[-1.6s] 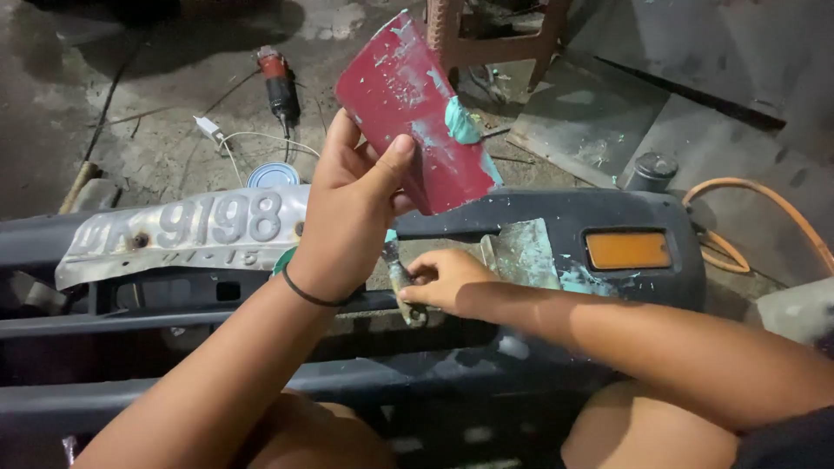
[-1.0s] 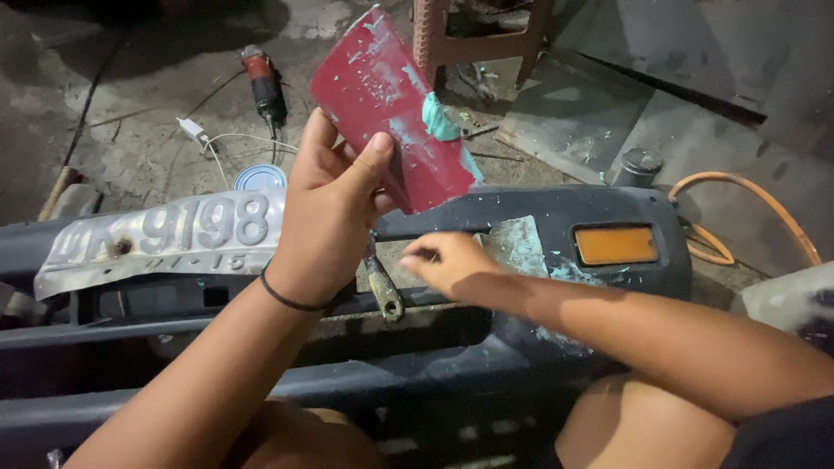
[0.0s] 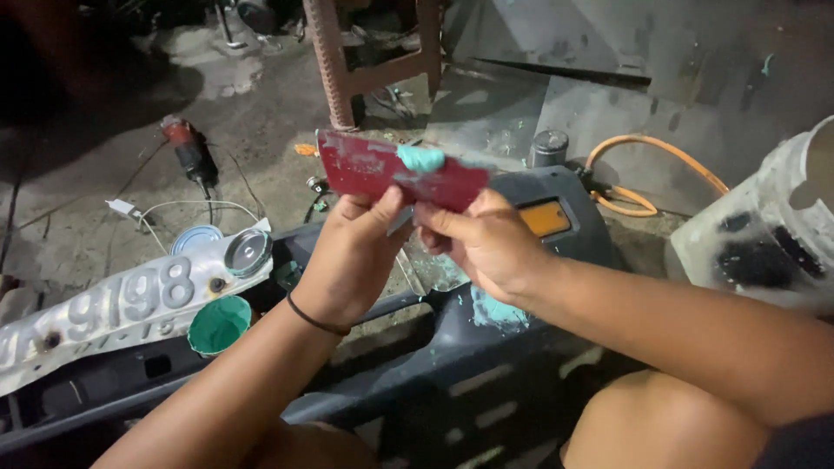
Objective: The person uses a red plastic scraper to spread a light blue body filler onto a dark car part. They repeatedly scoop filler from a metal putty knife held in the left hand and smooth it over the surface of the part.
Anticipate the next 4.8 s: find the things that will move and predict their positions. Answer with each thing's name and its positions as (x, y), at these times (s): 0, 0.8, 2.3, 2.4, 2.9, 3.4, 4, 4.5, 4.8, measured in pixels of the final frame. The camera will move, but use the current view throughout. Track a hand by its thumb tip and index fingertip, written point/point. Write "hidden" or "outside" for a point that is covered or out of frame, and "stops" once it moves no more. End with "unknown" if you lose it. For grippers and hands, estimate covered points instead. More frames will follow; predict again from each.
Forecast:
red plastic scraper: (401, 171) (546, 169) (571, 225) (561, 223) (520, 221) (532, 183) (527, 187) (506, 206) (497, 216)
wide metal putty knife: (431, 268) (430, 258) (479, 222) (470, 212) (428, 187) (437, 239) (436, 220) (414, 195) (405, 188)
left hand: (404, 188)/(413, 170) (391, 257)/(392, 263) (457, 239)/(457, 219) (449, 234)/(451, 216) (410, 209)/(412, 186) (418, 247)/(420, 231) (422, 233)/(419, 214) (399, 213)/(389, 190) (393, 207)/(377, 183)
right hand: (411, 205)/(413, 193) (575, 179)/(567, 167) (549, 250)/(580, 238) (547, 243)/(557, 226) (511, 224)/(510, 218) (547, 190)/(530, 136) (533, 209)/(550, 175) (511, 231)/(520, 214) (507, 237)/(509, 222)

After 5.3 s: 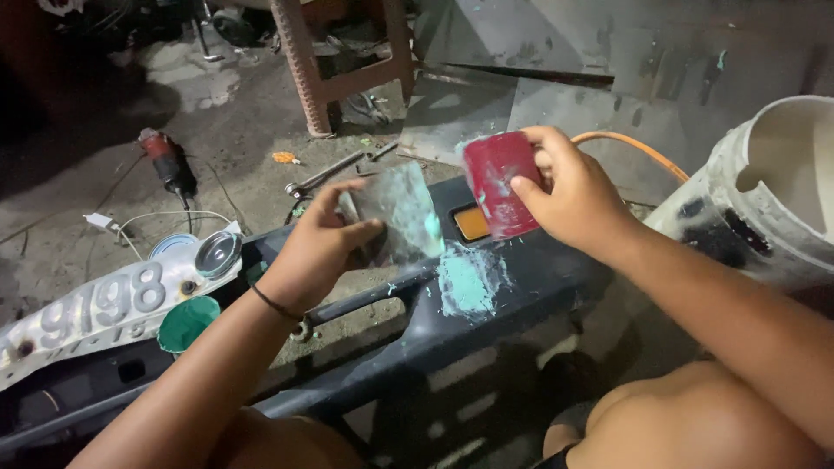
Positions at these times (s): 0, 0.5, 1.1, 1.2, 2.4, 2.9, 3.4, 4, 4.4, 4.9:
red plastic scraper: (503, 184) (462, 237) (475, 262) (481, 257) (500, 194) (458, 218) (461, 215) (471, 234) (498, 199) (459, 257)
wide metal putty knife: (395, 216) (415, 252) (395, 220) (390, 221) (408, 217) (412, 236) (395, 209) (392, 179) (418, 244) (397, 216)
left hand: (380, 221)/(368, 184) (407, 247)/(403, 223) (385, 238)/(373, 209) (377, 229)/(364, 203) (392, 217)/(383, 191) (402, 230)/(392, 206) (385, 215)/(371, 191) (375, 195)/(369, 170) (404, 239)/(400, 208) (385, 215)/(378, 192)
right hand: (515, 187)/(512, 141) (481, 222)/(453, 203) (481, 253)/(455, 226) (480, 250)/(461, 214) (516, 193)/(509, 157) (480, 211)/(452, 192) (468, 212)/(459, 179) (481, 243)/(474, 224) (521, 188)/(498, 156) (478, 246)/(450, 221)

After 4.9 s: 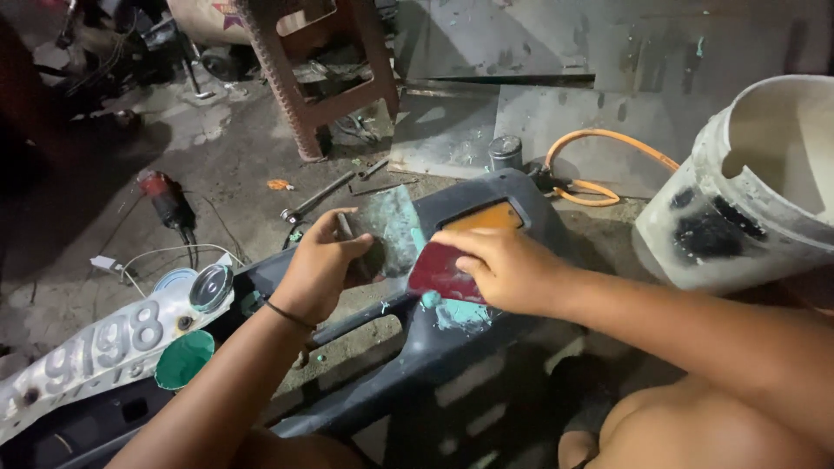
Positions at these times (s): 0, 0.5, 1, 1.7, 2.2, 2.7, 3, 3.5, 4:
red plastic scraper: (444, 271) (436, 238) (478, 198) (433, 248) (405, 218) (460, 254) (462, 255) (476, 262) (476, 205)
wide metal putty knife: (383, 234) (392, 226) (390, 232) (379, 230) (377, 218) (395, 223) (395, 227) (400, 242) (389, 229)
left hand: (371, 235)/(363, 213) (384, 235)/(378, 213) (375, 235)/(366, 207) (364, 232)/(358, 211) (364, 227)/(359, 208) (374, 228)/(369, 203) (379, 230)/(370, 201) (382, 242)/(380, 209) (371, 229)/(361, 204)
right hand: (462, 259)/(433, 236) (463, 253)/(438, 245) (496, 192)/(480, 165) (451, 232)/(415, 223) (434, 227)/(416, 222) (462, 238)/(446, 214) (454, 237)/(438, 217) (467, 245)/(448, 227) (479, 189)/(478, 165)

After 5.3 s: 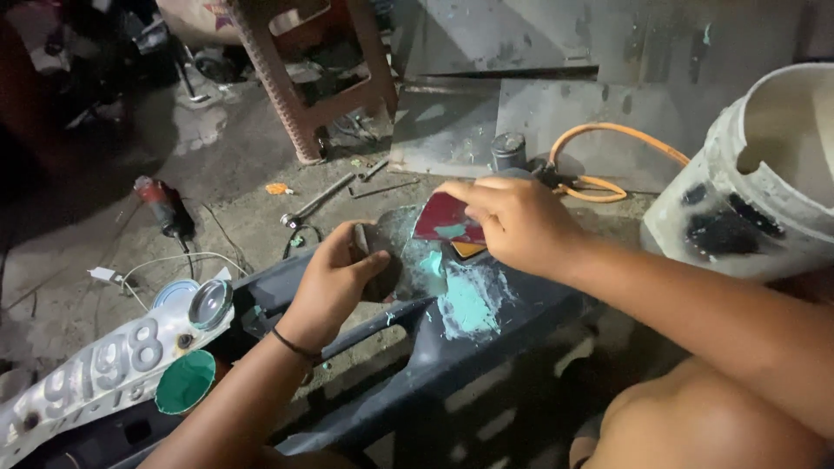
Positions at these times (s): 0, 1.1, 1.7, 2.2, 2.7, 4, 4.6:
red plastic scraper: (448, 219) (449, 244) (442, 204) (442, 210) (435, 249) (447, 201) (446, 229)
wide metal putty knife: (400, 257) (392, 232) (381, 219) (398, 243) (387, 242) (393, 219) (356, 196)
left hand: (385, 254)/(380, 228) (374, 238)/(366, 218) (362, 230)/(361, 204) (383, 246)/(378, 223) (371, 246)/(368, 230) (374, 229)/(368, 209) (338, 210)/(324, 188)
right hand: (470, 207)/(435, 185) (456, 238)/(438, 228) (476, 210)/(463, 198) (485, 202)/(447, 194) (476, 226)/(432, 232) (464, 224)/(456, 198) (457, 235)/(441, 216)

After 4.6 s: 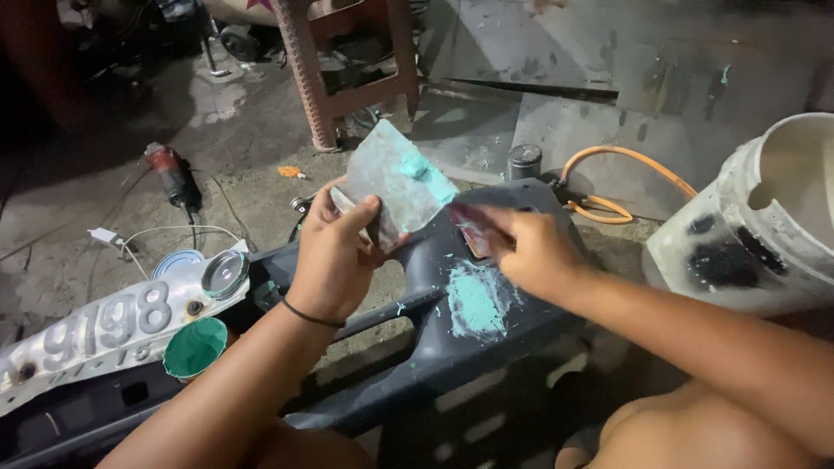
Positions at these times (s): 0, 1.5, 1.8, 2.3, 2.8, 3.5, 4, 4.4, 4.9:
red plastic scraper: (474, 229) (500, 260) (484, 277) (510, 329) (480, 278) (488, 342) (483, 294) (490, 340) (489, 308)
wide metal putty knife: (395, 185) (385, 237) (391, 242) (396, 238) (401, 238) (405, 232) (406, 237) (409, 235) (402, 234)
left hand: (377, 196)/(362, 174) (374, 236)/(357, 206) (379, 239)/(365, 212) (384, 236)/(371, 211) (386, 236)/(376, 211) (389, 232)/(380, 206) (386, 235)/(380, 212) (394, 235)/(388, 210) (387, 235)/(381, 210)
right hand: (484, 236)/(470, 216) (515, 263)/(498, 245) (514, 280)/(485, 272) (521, 358)/(492, 345) (493, 285)/(475, 279) (515, 344)/(496, 339) (489, 314)/(469, 306) (515, 339)/(501, 335) (494, 325)/(480, 318)

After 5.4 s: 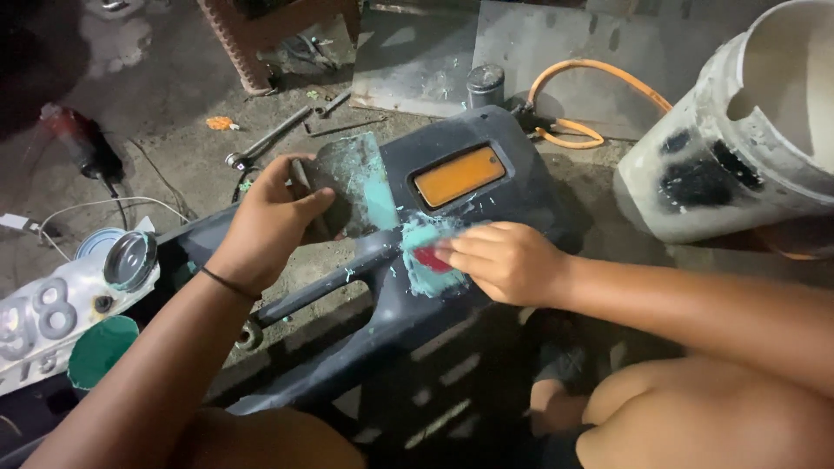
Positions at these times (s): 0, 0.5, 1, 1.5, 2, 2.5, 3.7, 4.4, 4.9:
red plastic scraper: (437, 257) (453, 299) (447, 240) (437, 269) (470, 286) (423, 229) (473, 171) (415, 158) (451, 138)
wide metal putty knife: (347, 189) (349, 189) (341, 189) (345, 186) (345, 186) (347, 189) (359, 180) (340, 162) (350, 168)
left hand: (328, 190)/(318, 159) (330, 189)/(323, 162) (317, 190)/(310, 162) (326, 188)/(319, 160) (324, 189)/(316, 159) (327, 191)/(318, 160) (339, 189)/(325, 160) (312, 180)/(305, 158) (319, 176)/(312, 141)
right hand: (456, 263)/(440, 258) (483, 300)/(459, 298) (456, 264)/(429, 254) (468, 271)/(449, 265) (483, 309)/(456, 304) (451, 225)/(431, 223) (485, 176)/(484, 134) (436, 183)/(420, 158) (468, 151)/(456, 110)

